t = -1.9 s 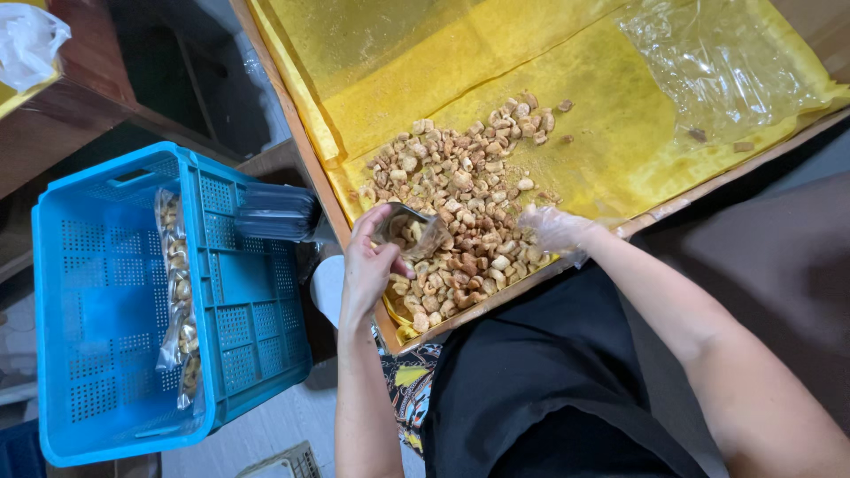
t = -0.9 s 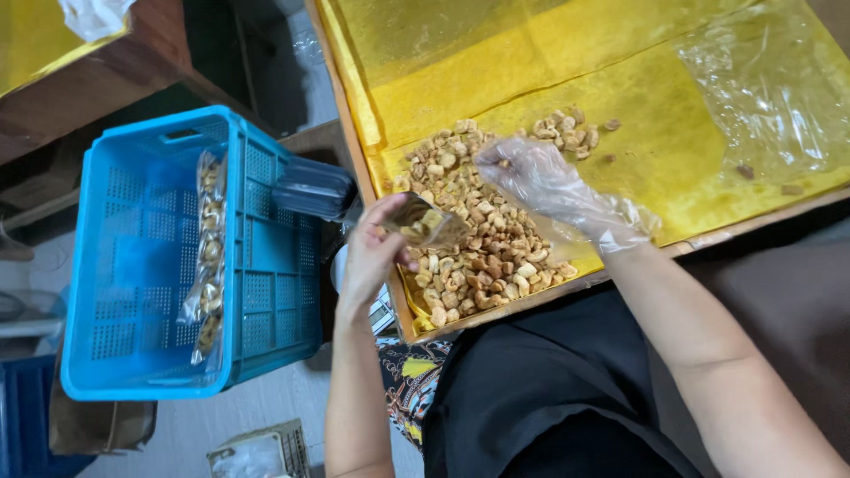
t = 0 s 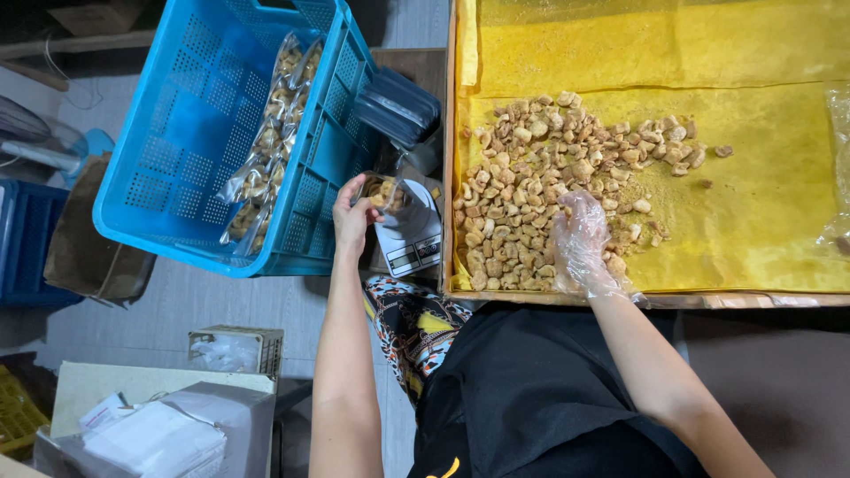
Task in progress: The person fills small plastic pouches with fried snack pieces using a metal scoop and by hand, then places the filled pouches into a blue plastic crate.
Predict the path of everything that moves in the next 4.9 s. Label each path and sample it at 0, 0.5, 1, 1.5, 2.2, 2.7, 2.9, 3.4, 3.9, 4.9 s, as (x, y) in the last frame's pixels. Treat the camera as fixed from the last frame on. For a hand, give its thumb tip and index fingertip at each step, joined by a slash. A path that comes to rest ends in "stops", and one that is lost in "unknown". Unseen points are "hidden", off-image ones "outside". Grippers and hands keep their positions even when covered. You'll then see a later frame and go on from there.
clear and silver snack pouch: (388, 198) (392, 200) (397, 199) (384, 159) (455, 50) (445, 44) (461, 24) (477, 17) (494, 100) (520, 182)
left hand: (370, 203)/(364, 176) (369, 189)/(358, 172) (390, 208)/(370, 183) (326, 129)/(315, 132) (516, 138)/(404, 62) (510, 123)/(386, 60) (522, 118)/(384, 26) (517, 122)/(444, 19) (511, 157)/(455, 72) (524, 214)/(481, 143)
right hand: (562, 215)/(564, 199) (568, 216)/(572, 201) (567, 215)/(569, 200) (520, 217)/(515, 205) (545, 146)/(524, 120) (561, 128)/(542, 106) (565, 132)/(545, 101) (557, 133)/(520, 110) (565, 160)/(536, 139) (628, 228)/(637, 216)

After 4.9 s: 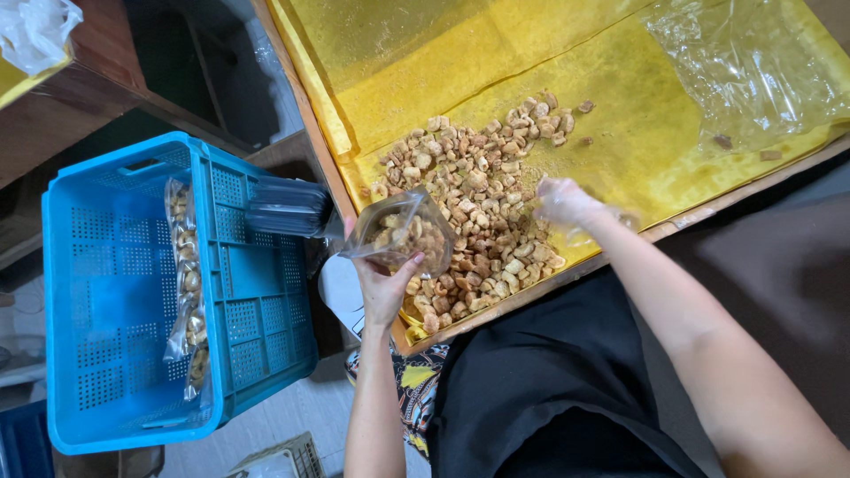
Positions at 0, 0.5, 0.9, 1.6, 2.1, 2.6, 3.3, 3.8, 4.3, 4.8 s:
clear and silver snack pouch: (404, 235) (414, 238) (413, 247) (383, 217) (394, 203) (369, 204) (454, 363) (456, 373) stops
handful of fried snack pieces: (547, 206) (478, 146) (412, 217) hidden hidden hidden hidden hidden hidden hidden
left hand: (422, 260)/(352, 219) (436, 264)/(365, 213) (435, 269)/(365, 208) (405, 246)/(346, 200) (370, 259)/(302, 174) (340, 218)/(311, 194) (408, 314)/(404, 302) (415, 328)/(423, 316) (401, 316)/(400, 294) (397, 330)/(398, 315)
right hand: (538, 213)/(541, 197) (462, 177)/(454, 147) (420, 235)/(380, 213) (481, 227)/(471, 203) (456, 205)/(417, 205) (442, 225)/(415, 211) (426, 284)/(424, 285) (420, 328)/(404, 303) (433, 294)/(419, 282) (428, 293)/(418, 285)

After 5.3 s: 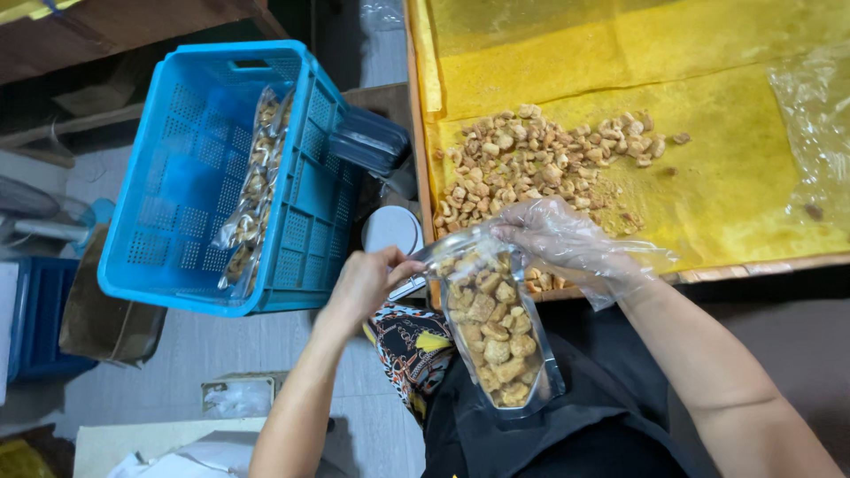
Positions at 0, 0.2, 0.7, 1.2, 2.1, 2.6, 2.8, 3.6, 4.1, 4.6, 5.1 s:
clear and silver snack pouch: (493, 323) (478, 331) (149, 226) (151, 246) (213, 279) (213, 265) stops
clear and silver snack pouch: hidden hidden hidden hidden hidden hidden (374, 158) (380, 132) (533, 196) (503, 229) (517, 169)
left hand: (416, 270)/(404, 269) (424, 272)/(440, 245) (114, 247)/(123, 208) (127, 254)/(131, 237) (201, 296)/(192, 262) (315, 176)/(320, 204) (364, 176)/(359, 177) (394, 161)/(393, 158) (547, 196)/(531, 209) (543, 224)/(539, 231) (497, 194)/(475, 159)
right hand: (494, 236)/(486, 235) (461, 246)/(463, 257) (147, 202)/(114, 197) (150, 228)/(131, 225) (201, 191)/(197, 189) (414, 149)/(414, 139) (480, 178)/(479, 163) (547, 177)/(548, 162) (530, 173)/(532, 129) (544, 218)/(535, 176) (557, 185)/(535, 186)

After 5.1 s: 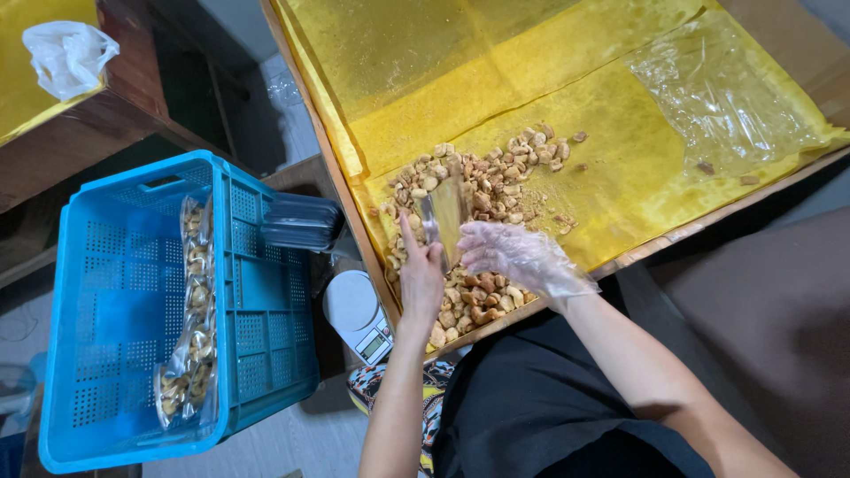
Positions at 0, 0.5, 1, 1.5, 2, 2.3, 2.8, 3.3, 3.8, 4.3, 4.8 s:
clear and silver snack pouch: (445, 219) (447, 216) (445, 204) (431, 220) (431, 236) (440, 237) (443, 247) (449, 240) (453, 254) (458, 248) (472, 233)
left hand: (434, 246)/(404, 220) (468, 250)/(465, 254) (459, 249)/(460, 247) (465, 255)/(471, 237) (445, 265)/(433, 219) (441, 286)/(432, 232) (384, 249)/(354, 236) (392, 255)/(390, 258) (403, 247)/(403, 252) (392, 251)/(395, 248) (405, 242)/(414, 243)
right hand: (484, 227)/(467, 231) (467, 245)/(468, 235) (469, 245)/(469, 251) (474, 251)/(475, 250) (462, 242)/(459, 245) (466, 244)/(468, 242) (481, 246)/(474, 236) (502, 243)/(494, 232) (489, 255)/(488, 246) (496, 243)/(494, 236) (524, 229)/(519, 221)

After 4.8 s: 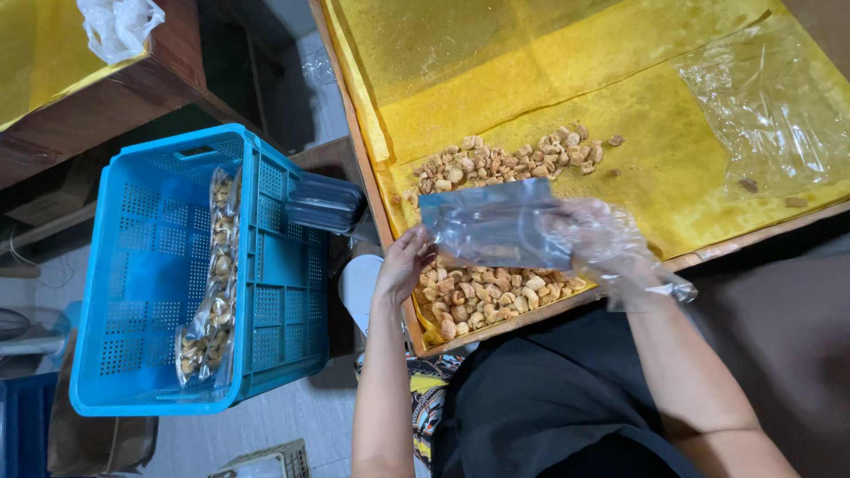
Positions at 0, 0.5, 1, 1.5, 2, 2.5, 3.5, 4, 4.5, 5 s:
clear and silver snack pouch: (491, 226) (449, 203) (396, 209) (400, 215) (420, 222) (465, 213) (424, 226) (423, 241) (421, 235) (471, 212)
handful of fried snack pieces: hidden hidden hidden (455, 243) (484, 193) (468, 196) hidden hidden hidden hidden
handful of fried snack pieces: hidden hidden hidden hidden hidden hidden hidden (473, 266) (514, 216) (483, 184)
left hand: (422, 229)/(431, 231) (440, 225)/(447, 228) (372, 229)/(374, 185) (375, 233)/(376, 193) (421, 233)/(411, 190) (481, 231)/(453, 190) (413, 248)/(404, 200) (413, 254)/(406, 216) (412, 256)/(401, 210) (478, 232)/(459, 186)
right hand: (546, 226)/(541, 217) (452, 201)/(442, 219) (414, 265)/(393, 225) (438, 255)/(424, 239) (476, 193)/(478, 174) (496, 166)/(499, 150) (520, 147)/(524, 149) (475, 273)/(461, 236) (511, 203)/(500, 191) (498, 155)/(488, 148)

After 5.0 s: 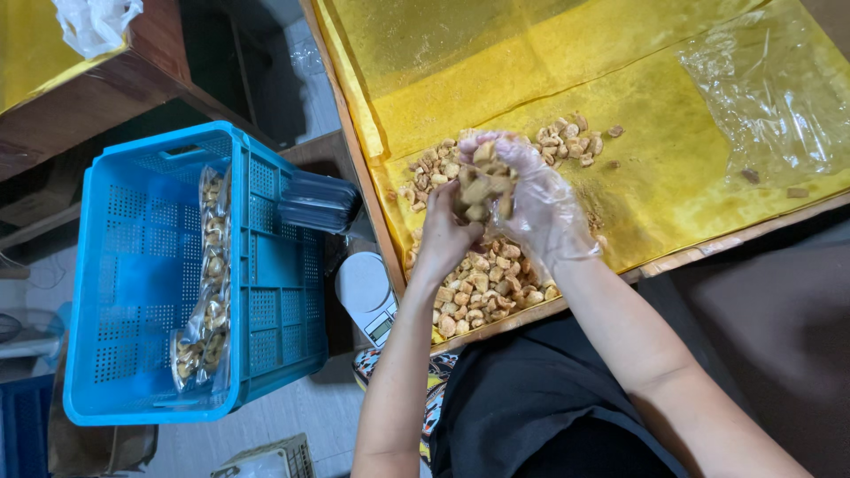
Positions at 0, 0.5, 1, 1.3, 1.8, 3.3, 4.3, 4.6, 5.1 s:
clear and silver snack pouch: (471, 208) (472, 203) (414, 225) (423, 230) (429, 235) (422, 237) (441, 213) (436, 229) (429, 225)
left hand: (479, 229)/(458, 181) (468, 228)/(462, 185) (404, 243)/(390, 198) (408, 248)/(393, 203) (412, 251)/(400, 209) (412, 256)/(402, 215) (443, 232)/(435, 190) (420, 248)/(418, 201) (416, 243)/(411, 202)
right hand: (500, 152)/(489, 145) (499, 134)/(492, 132) (540, 226)/(554, 224) (537, 237)/(530, 232) (492, 245)/(489, 228) (500, 244)/(480, 226) (444, 190)/(435, 175) (534, 126)/(525, 110) (525, 185)/(511, 169)

